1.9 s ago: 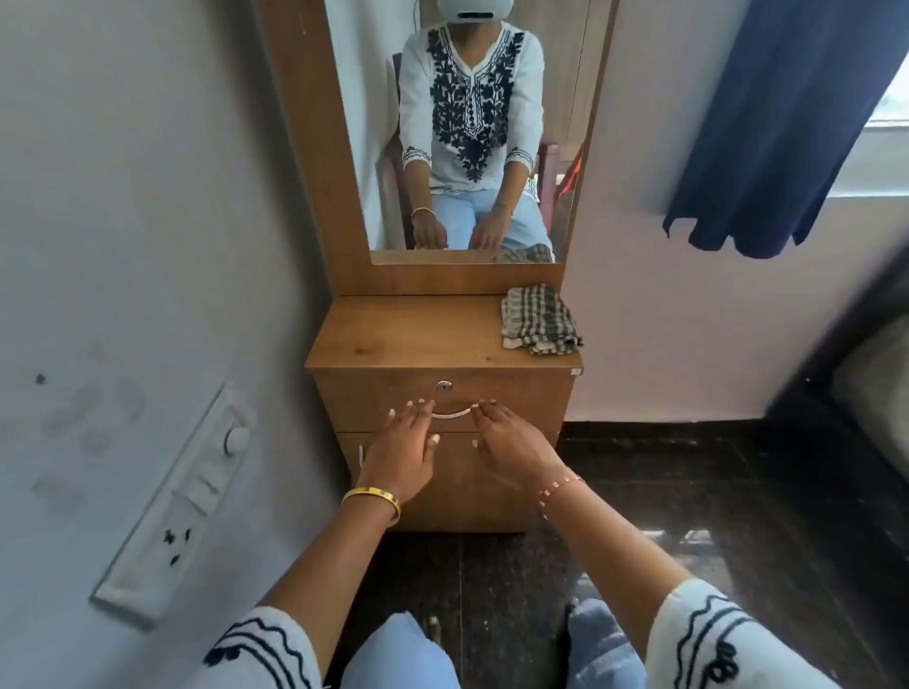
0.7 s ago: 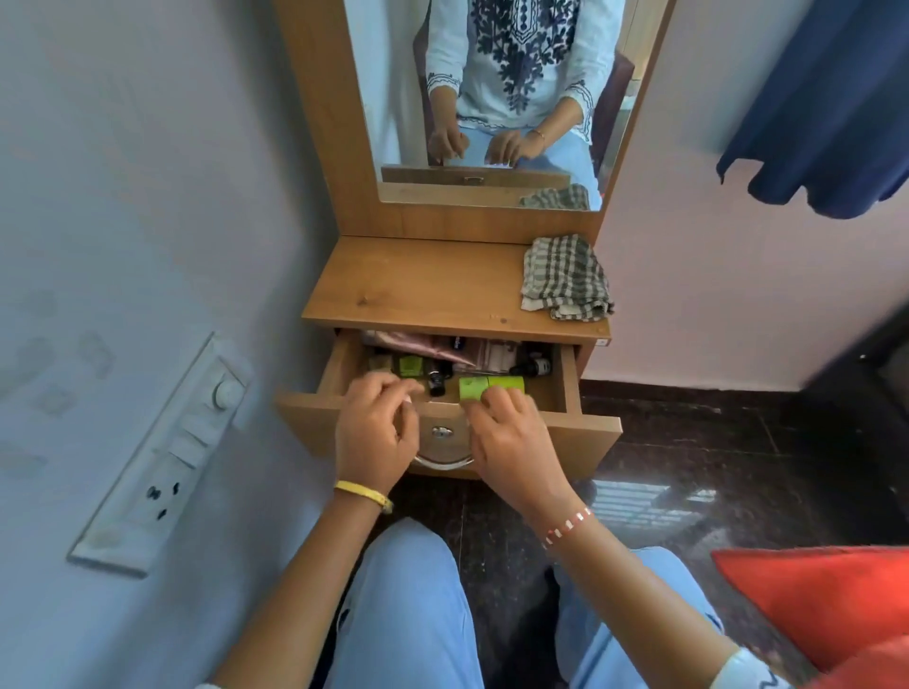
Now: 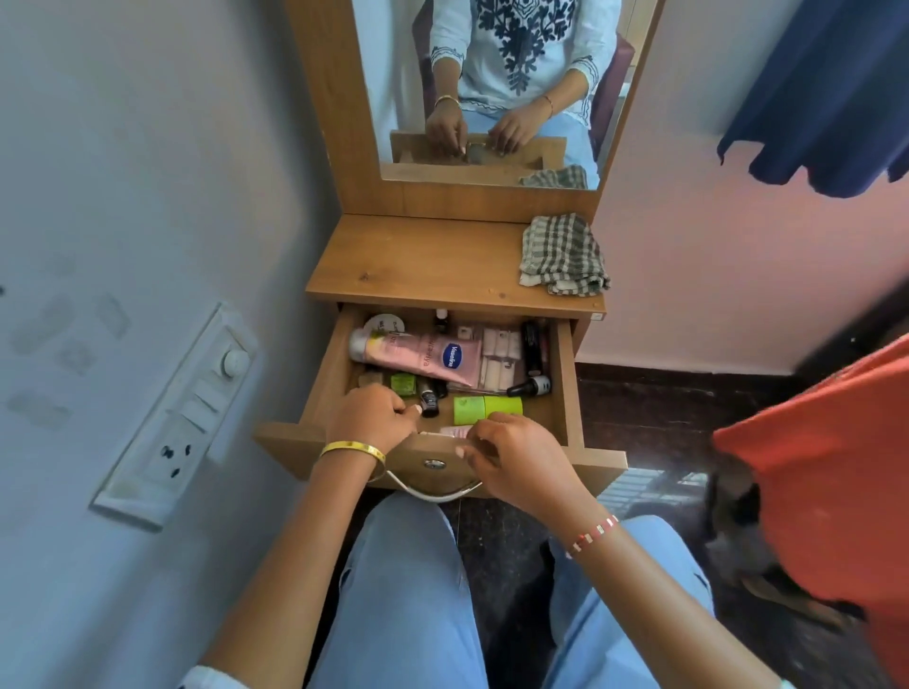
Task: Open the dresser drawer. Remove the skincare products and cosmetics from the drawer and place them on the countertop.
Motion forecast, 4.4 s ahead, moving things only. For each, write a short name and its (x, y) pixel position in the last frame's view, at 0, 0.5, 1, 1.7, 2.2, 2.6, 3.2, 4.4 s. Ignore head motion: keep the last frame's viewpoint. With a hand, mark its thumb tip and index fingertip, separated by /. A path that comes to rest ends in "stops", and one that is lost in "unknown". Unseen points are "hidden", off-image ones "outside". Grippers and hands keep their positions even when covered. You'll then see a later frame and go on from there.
wooden drawer: (446, 412) (445, 424) (442, 435) stops
pink Vaseline tube: (419, 354) (419, 354) (419, 354) (419, 354) (395, 422) (393, 406) (367, 399) (385, 409)
small pink bottle: (456, 432) (456, 432) (456, 432) (456, 432) (456, 432) (456, 432) (456, 432) (454, 500)
left hand: (417, 403)/(404, 433) (419, 439)/(405, 473) (414, 448)/(397, 485) (409, 432)/(401, 467) (405, 408)/(418, 413) (402, 412)/(408, 415) (389, 379)/(385, 372) (392, 385)/(379, 384)
right hand: (457, 441)/(470, 441) (453, 479)/(462, 476) (450, 493)/(458, 488) (451, 489)/(465, 493) (460, 403)/(464, 388) (451, 399)/(462, 380) (421, 403)/(430, 405) (489, 460)/(491, 451)

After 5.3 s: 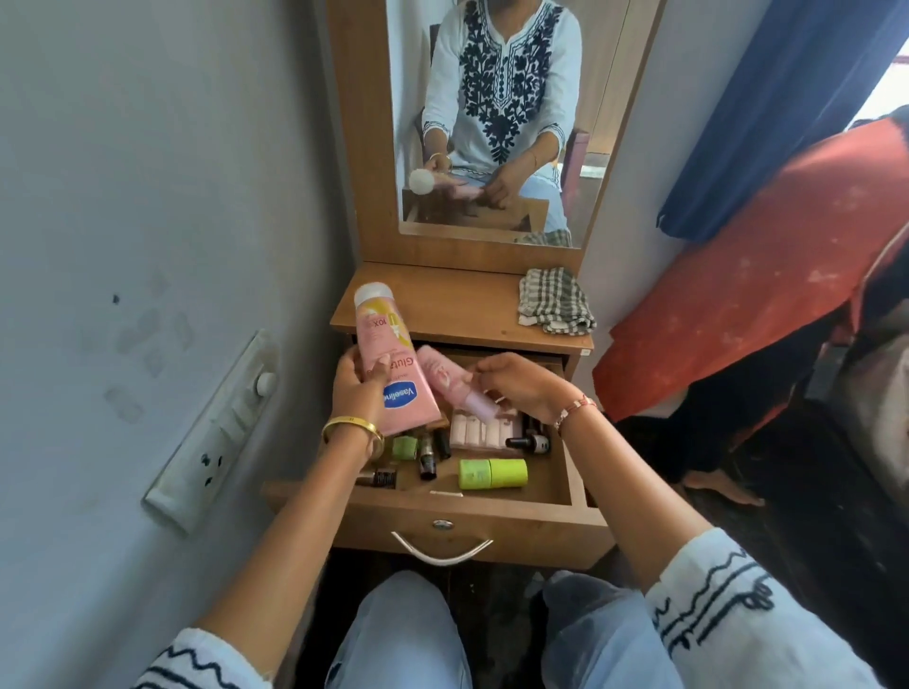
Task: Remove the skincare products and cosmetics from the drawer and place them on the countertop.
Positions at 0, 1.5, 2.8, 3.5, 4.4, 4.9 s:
pink Vaseline tube: (393, 361) (381, 275) (371, 288) stops
small pink bottle: (456, 382) (412, 276) stops
clear case of pink nails: (484, 430) (484, 430) (481, 407) (478, 402) (440, 414) (438, 417)
left hand: (385, 353)/(369, 348) (378, 296)/(372, 273) (441, 412)/(453, 401) (437, 416)/(442, 411) (420, 417)/(418, 410) (418, 421)/(418, 412)
right hand: (471, 380)/(461, 389) (418, 280)/(420, 278) (481, 438)/(474, 407) (472, 423)/(469, 390) (498, 475)/(490, 463) (506, 484)/(497, 472)

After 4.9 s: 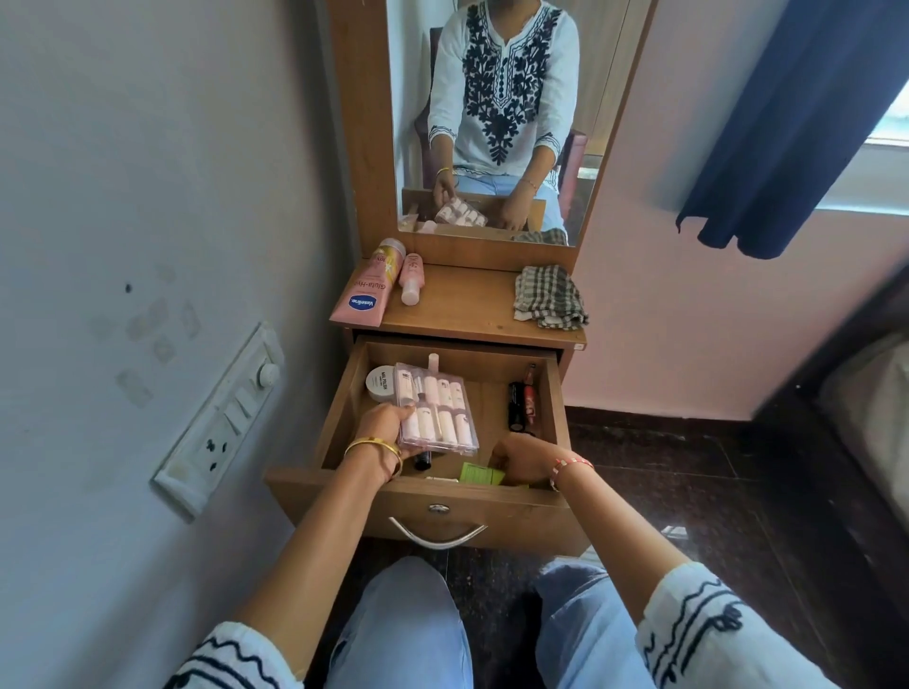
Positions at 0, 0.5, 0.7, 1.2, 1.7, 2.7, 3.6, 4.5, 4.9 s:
clear case of pink nails: (435, 409) (436, 328) (443, 321) (461, 315) (460, 314) (455, 288) stops
lime green bottle: (483, 475) (502, 375) (514, 329) (507, 289) (509, 284) (504, 266) stops
left hand: (415, 413)/(415, 405) (414, 334)/(418, 324) (420, 311)/(420, 304) (432, 297)/(426, 294) (447, 315)/(440, 291) (463, 315)/(463, 290) (375, 395)/(374, 384) (381, 385)/(385, 392) (377, 380)/(380, 386)
right hand: (500, 475)/(492, 464) (505, 369)/(505, 359) (513, 314)/(528, 309) (504, 277)/(513, 260) (507, 289)/(523, 249) (503, 277)/(515, 265) (410, 381)/(409, 384) (399, 378)/(400, 382) (396, 376)/(401, 367)

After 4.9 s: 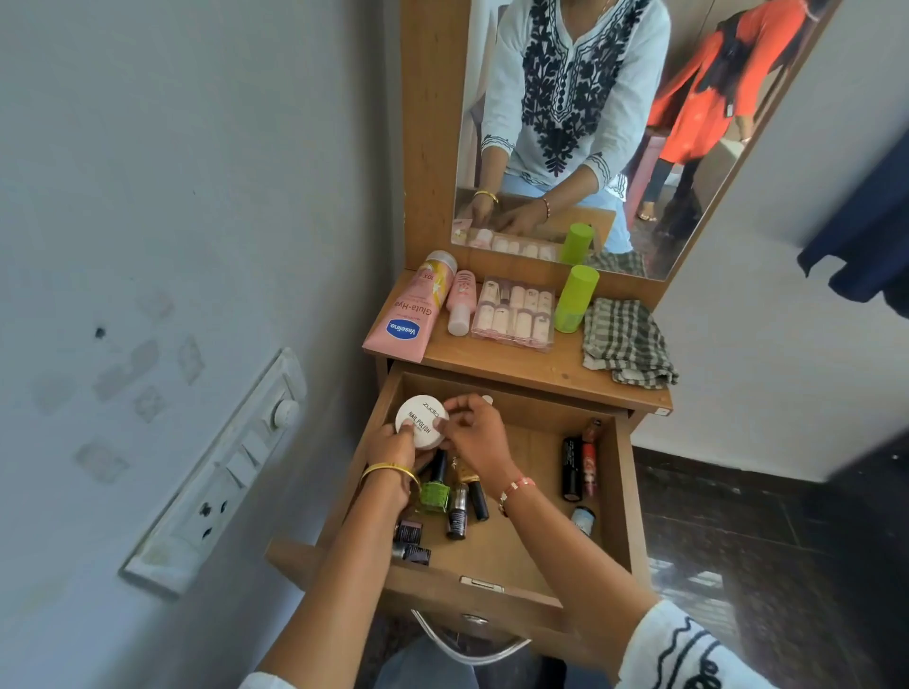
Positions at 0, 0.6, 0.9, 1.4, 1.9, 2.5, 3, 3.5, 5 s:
round white jar: (422, 422) (431, 427) (441, 411) (507, 328) (516, 321) (516, 296) (514, 287) stops
dark nail polish with pale cap: (487, 402) (484, 424) (503, 408) (584, 350) (578, 340) (577, 324) stops
black cosmetic tube: (572, 469) (572, 469) (572, 469) (572, 469) (572, 469) (572, 469) (572, 469) (573, 454) (491, 476)
dark bottle with white label: (582, 521) (582, 521) (582, 521) (582, 521) (582, 521) (582, 521) (582, 521) (582, 521) (568, 550)
left hand: (411, 422)/(414, 426) (420, 427)/(415, 423) (430, 405)/(417, 399) (502, 326)/(480, 313) (513, 316)/(485, 297) (524, 326)/(517, 293) (534, 331)/(535, 295) (518, 446)/(527, 423) (501, 462)/(490, 462)
right hand: (435, 421)/(441, 410) (490, 418)/(483, 409) (508, 388)/(509, 377) (585, 334)/(583, 317) (580, 333)/(581, 312) (584, 318)/(590, 300) (579, 333)/(592, 317) (574, 463)/(568, 454) (576, 498)/(576, 492)

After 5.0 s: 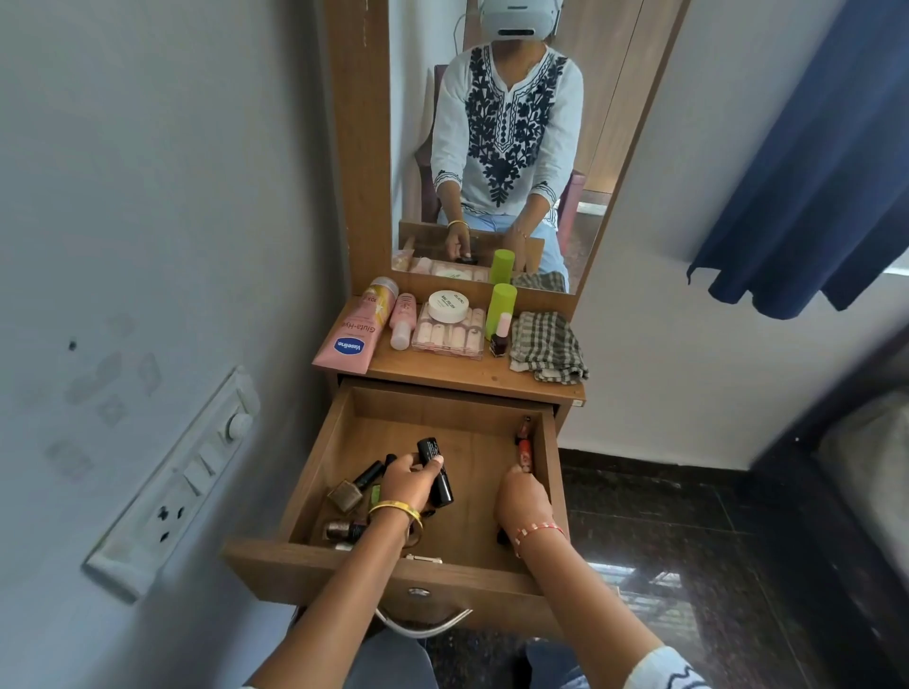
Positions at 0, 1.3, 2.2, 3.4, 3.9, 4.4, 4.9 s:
black cosmetic tube: (435, 472) (441, 359) (476, 329) (475, 313) stops
dark bottle with white label: (504, 531) (499, 356) stops
yellow nail polish with black cap: (421, 479) (421, 479) (421, 479) (421, 479) (421, 479) (408, 457) (388, 442)
glitter nail polish with dark cap: (404, 513) (404, 513) (404, 513) (404, 513) (404, 513) (404, 513) (404, 543)
left hand: (440, 457)/(433, 460) (444, 361)/(429, 352) (470, 332)/(457, 318) (436, 379)/(435, 361) (384, 453)/(398, 446) (410, 471)/(411, 440) (400, 452)/(390, 440)
right hand: (510, 485)/(512, 481) (496, 344)/(506, 330) (489, 350)/(485, 345) (482, 402)/(477, 400) (428, 490)/(437, 488) (411, 446)/(416, 449) (395, 538)/(409, 524)

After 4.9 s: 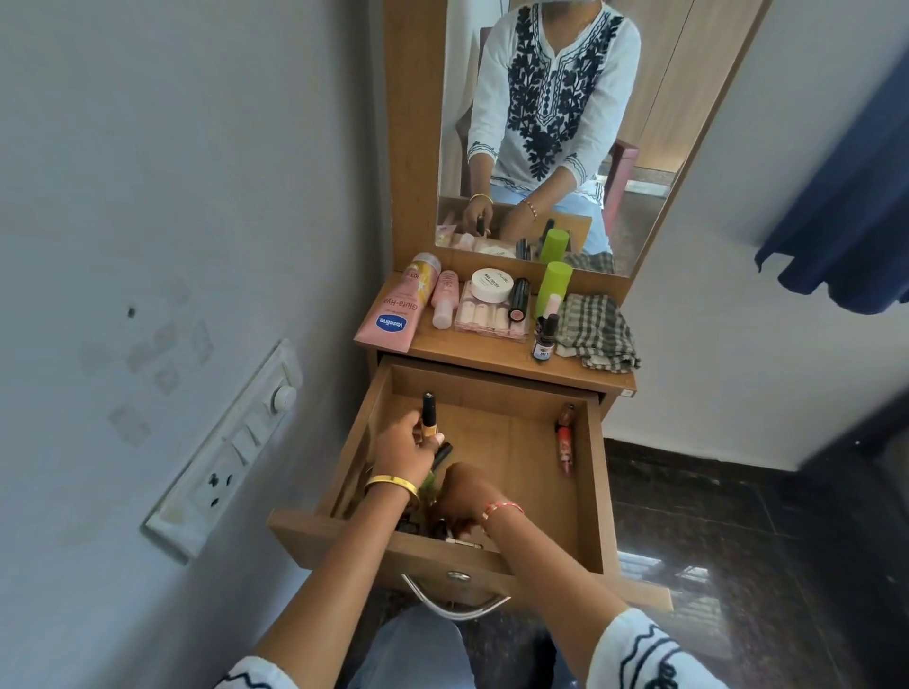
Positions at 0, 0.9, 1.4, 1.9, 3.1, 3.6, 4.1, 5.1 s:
yellow nail polish with black cap: (428, 422) (456, 324) (453, 319) (450, 318) (451, 325) stops
glitter nail polish with dark cap: (440, 523) (495, 317) (503, 342) (512, 342) (516, 333) stops
green nail polish with black cap: (430, 475) (430, 475) (430, 475) (430, 475) (429, 477) (441, 468) (487, 308) (503, 293)
brown nail polish with black cap: (398, 459) (398, 459) hidden hidden (406, 448) (409, 447) (446, 284) (481, 274)
left hand: (440, 434)/(429, 420) (464, 341)/(460, 320) (452, 332)/(446, 309) (448, 331)/(436, 301) (399, 459)/(394, 444) (407, 452)/(405, 440) (456, 292)/(448, 274) (479, 283)/(484, 266)
right hand: (432, 518)/(446, 505) (497, 325)/(501, 320) (507, 314)/(497, 308) (518, 314)/(508, 310) (467, 481)/(463, 469) (451, 447)/(450, 438) (500, 279)/(499, 272) (505, 270)/(509, 261)

